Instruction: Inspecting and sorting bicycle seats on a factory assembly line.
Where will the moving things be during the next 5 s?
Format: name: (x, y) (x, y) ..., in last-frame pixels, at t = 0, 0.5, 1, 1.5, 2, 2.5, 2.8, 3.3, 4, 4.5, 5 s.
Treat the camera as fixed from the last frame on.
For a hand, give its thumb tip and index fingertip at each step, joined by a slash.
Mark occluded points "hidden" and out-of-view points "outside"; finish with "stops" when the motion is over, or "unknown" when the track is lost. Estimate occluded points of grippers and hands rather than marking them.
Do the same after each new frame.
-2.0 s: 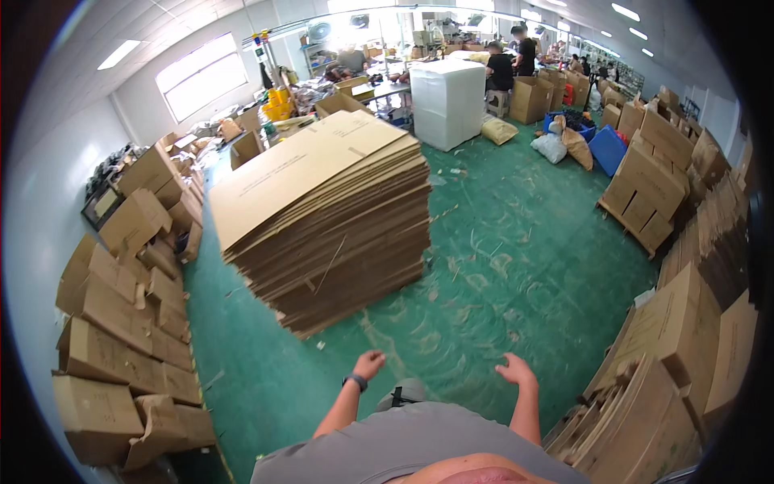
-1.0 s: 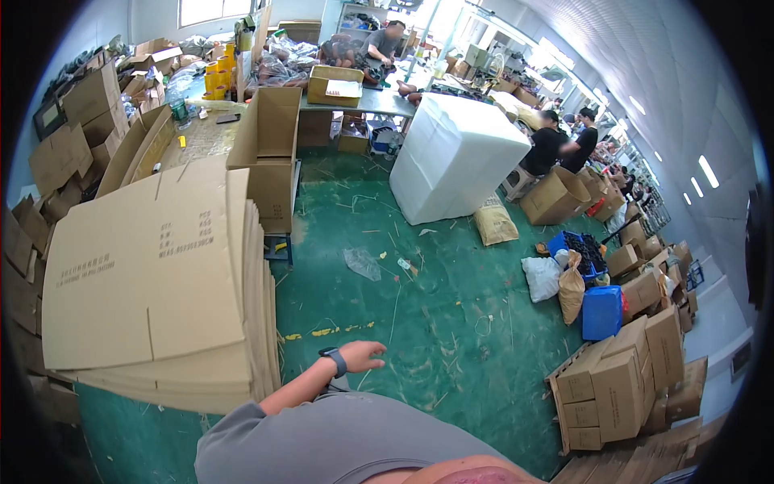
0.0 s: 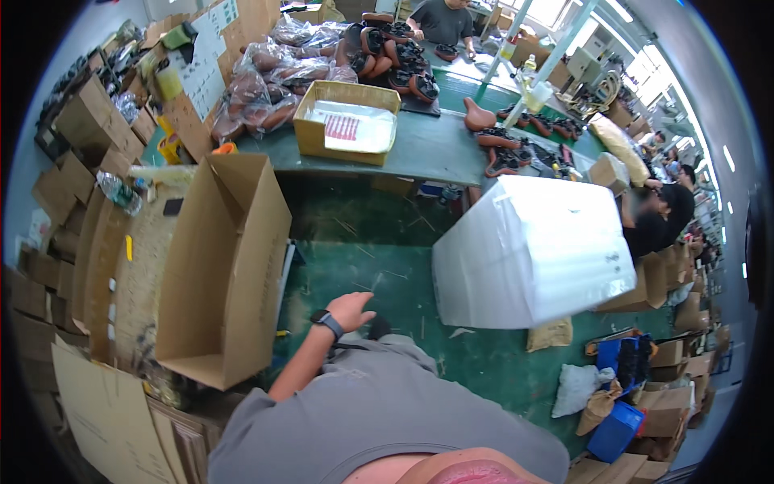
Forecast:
brown bicycle saddle: (422, 87) (422, 87) (425, 82) (425, 96) (432, 154) (382, 126) (369, 127) (336, 55) (313, 44) stops
brown bicycle saddle: hidden (405, 76) (405, 76) (405, 76) (405, 76) (405, 76) (405, 76) (405, 76) (416, 81) (437, 151) (433, 127)
clear plastic bag: hidden hidden hidden hidden (349, 126) (341, 128) (354, 96) (340, 56) (311, 44) stops
left hand: (372, 313)/(369, 293) (384, 141)/(383, 149) (381, 137)/(375, 138) (381, 132)/(378, 134) (373, 127)/(371, 132) (361, 121)/(363, 126) (360, 88)/(361, 90) (343, 52)/(344, 57) (381, 107)/(379, 109) (386, 129)/(383, 129) (378, 131)/(377, 133)
right hand: (448, 345)/(447, 344) (451, 150)/(450, 152) (437, 74)/(433, 80) (448, 91)/(434, 95) (426, 157)/(446, 152) (382, 128)/(391, 124) (378, 126)/(381, 120) (370, 64)/(368, 62) (436, 77)/(420, 80) (418, 153)/(436, 158) (437, 125)/(431, 132)

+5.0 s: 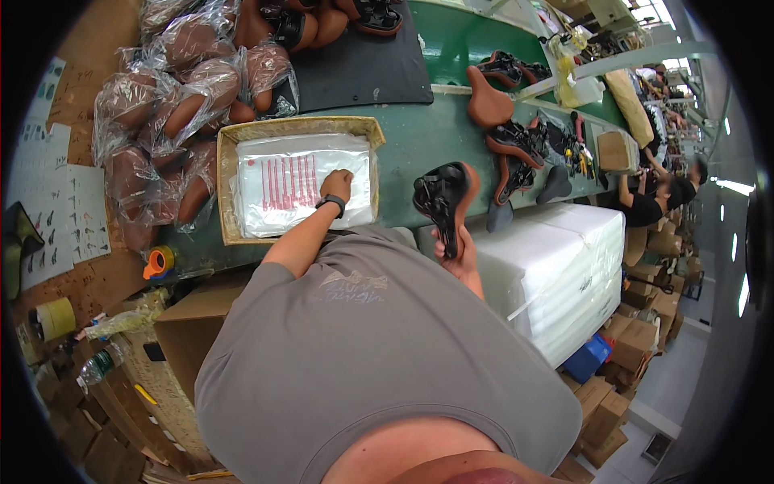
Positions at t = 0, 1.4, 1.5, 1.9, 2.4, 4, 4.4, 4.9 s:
brown bicycle saddle: (445, 203) (365, 152) (377, 150) (276, 53) (167, 32) stops
brown bicycle saddle: (381, 16) (381, 16) (381, 16) (381, 16) (383, 20) (421, 211) (334, 157) (309, 168)
clear plastic bag: (296, 181) (311, 147) (336, 97) (273, 47) (166, 31) stops
clear plastic bag: hidden hidden hidden (306, 181) (306, 181) (306, 181) (277, 181) (269, 193)
left hand: (351, 175)/(349, 176) (309, 96)/(314, 106) (353, 82)/(355, 86) outside (300, 97)/(297, 89) (343, 177)/(339, 177) (324, 189)/(319, 188) (326, 192)/(323, 187)
right hand: (456, 227)/(443, 222) (391, 180)/(395, 138) (390, 164)/(402, 122) (398, 48)/(390, 45) (410, 6)/(389, 11) (422, 244)/(416, 233) (350, 201)/(348, 181) (334, 200)/(325, 192)

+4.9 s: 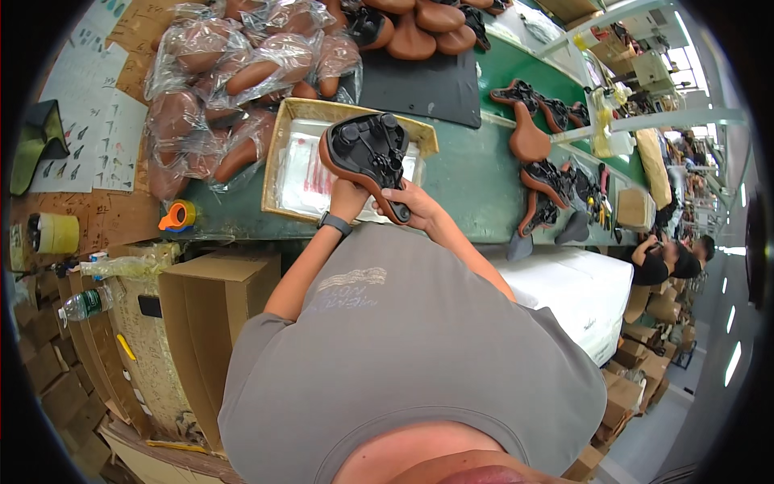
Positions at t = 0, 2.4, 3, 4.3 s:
brown bicycle saddle: (366, 157) outside outside hidden
brown bicycle saddle: (410, 40) (410, 40) (426, 69) (468, 203)
clear plastic bag: (317, 173) outside outside hidden
left hand: (374, 184)/(371, 179) (256, 25)/(255, 22) (352, 186)/(351, 184) (377, 179)/(378, 182)
right hand: (386, 191)/(377, 183) (411, 139)/(400, 136) (433, 78)/(459, 74) (465, 236)/(459, 223)

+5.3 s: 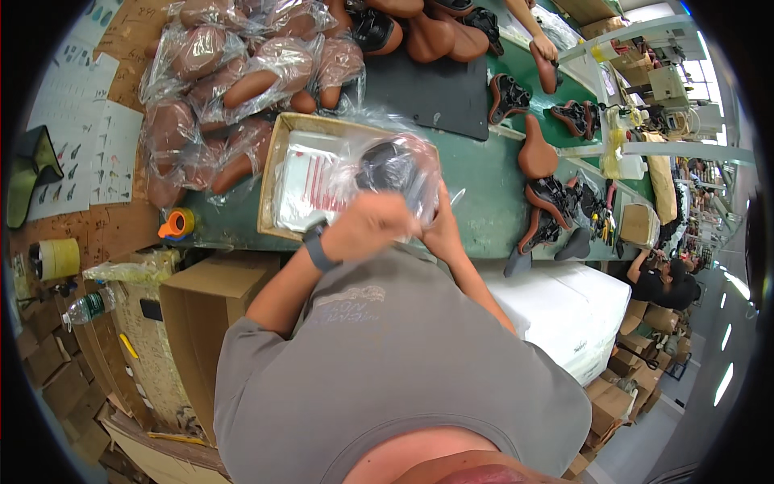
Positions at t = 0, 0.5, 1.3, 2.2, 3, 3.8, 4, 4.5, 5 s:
brown bicycle saddle: (399, 175) (319, 12) (243, 47) (243, 47) (243, 47) hidden hidden hidden hidden
brown bicycle saddle: (428, 38) (428, 38) (432, 81) (447, 206) (450, 236) (510, 225) (523, 229) (443, 239) (460, 234)
clear plastic bag: (389, 169) (323, 25) (243, 49) (243, 49) (243, 49) hidden hidden hidden hidden
clear plastic bag: hidden hidden (336, 184) (336, 184) (266, 155) (360, 187) (358, 186) (334, 177) (334, 177)
left hand: (413, 226)/(411, 226) (300, 54)/(307, 52) (357, 210)/(359, 206) (380, 193)/(385, 179) (236, 183)/(234, 177) (396, 215)/(394, 221) (388, 222)/(387, 221) (413, 244)/(424, 175) (461, 239)/(454, 226)
right hand: (411, 217)/(434, 179) (371, 178)/(364, 177) (444, 76)/(477, 76) (456, 236)/(476, 205) (437, 255)/(443, 251) (533, 267)/(480, 235) (548, 275)/(488, 230) (497, 257)/(446, 270) (522, 246)/(504, 243)

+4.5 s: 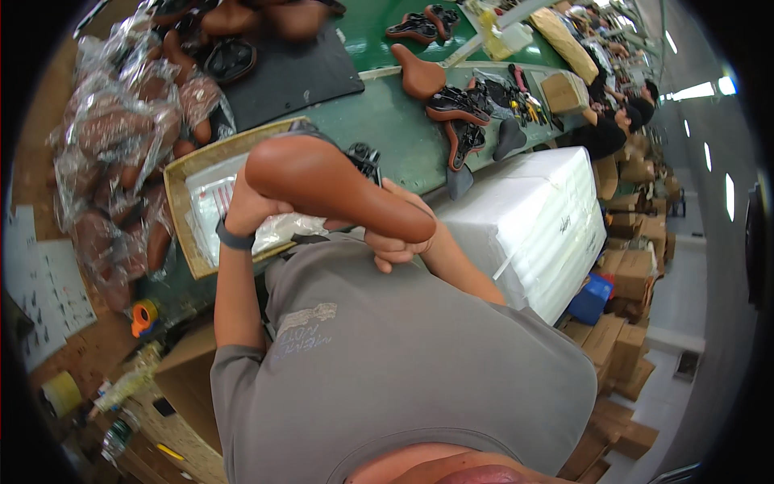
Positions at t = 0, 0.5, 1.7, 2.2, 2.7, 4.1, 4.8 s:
brown bicycle saddle: (333, 185) (380, 178) (381, 161) stops
gray and green wiping mitt: (458, 181) (458, 181) (546, 85) (531, 25) (528, 25) (528, 25) (477, 96)
left hand: (295, 202)/(279, 138) (371, 182)/(362, 176) (490, 79)/(487, 73) (512, 41)/(509, 24) (513, 41)/(509, 28) (509, 40)/(504, 24) (377, 165)/(355, 169)
right hand: (391, 170)/(342, 209) (441, 159)/(423, 166) (551, 84)/(548, 85) (522, 36)/(529, 22) (521, 36)/(527, 24) (521, 38)/(527, 24) (493, 92)/(480, 92)

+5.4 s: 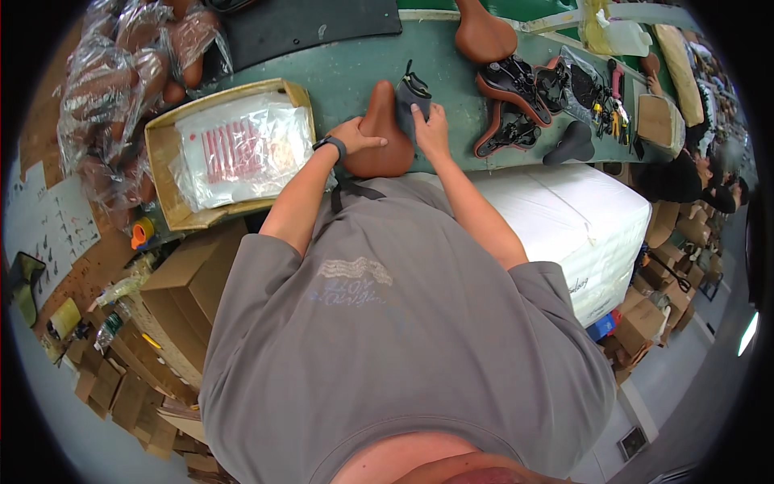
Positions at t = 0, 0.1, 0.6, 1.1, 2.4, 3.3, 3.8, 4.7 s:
brown bicycle saddle: (380, 136) (383, 142) (369, 162) (372, 164) (383, 152) (379, 146) (384, 140) (398, 135)
gray and green wiping mitt: (412, 102) (411, 108) (449, 159) (389, 139) (369, 94) (377, 96) (391, 96) (406, 97)
left hand: (385, 141)/(365, 124) (387, 146)/(368, 132) (367, 152)/(364, 160) (380, 164)/(368, 140) (389, 158)/(370, 143) (385, 155)/(369, 146) (390, 163)/(368, 140) (414, 166)/(388, 139)
right hand: (414, 106)/(419, 105) (406, 114)/(414, 116) (455, 154)/(450, 153) (380, 156)/(383, 147) (366, 112)/(367, 107) (380, 112)/(383, 106) (393, 110)/(397, 105) (407, 113)/(408, 109)

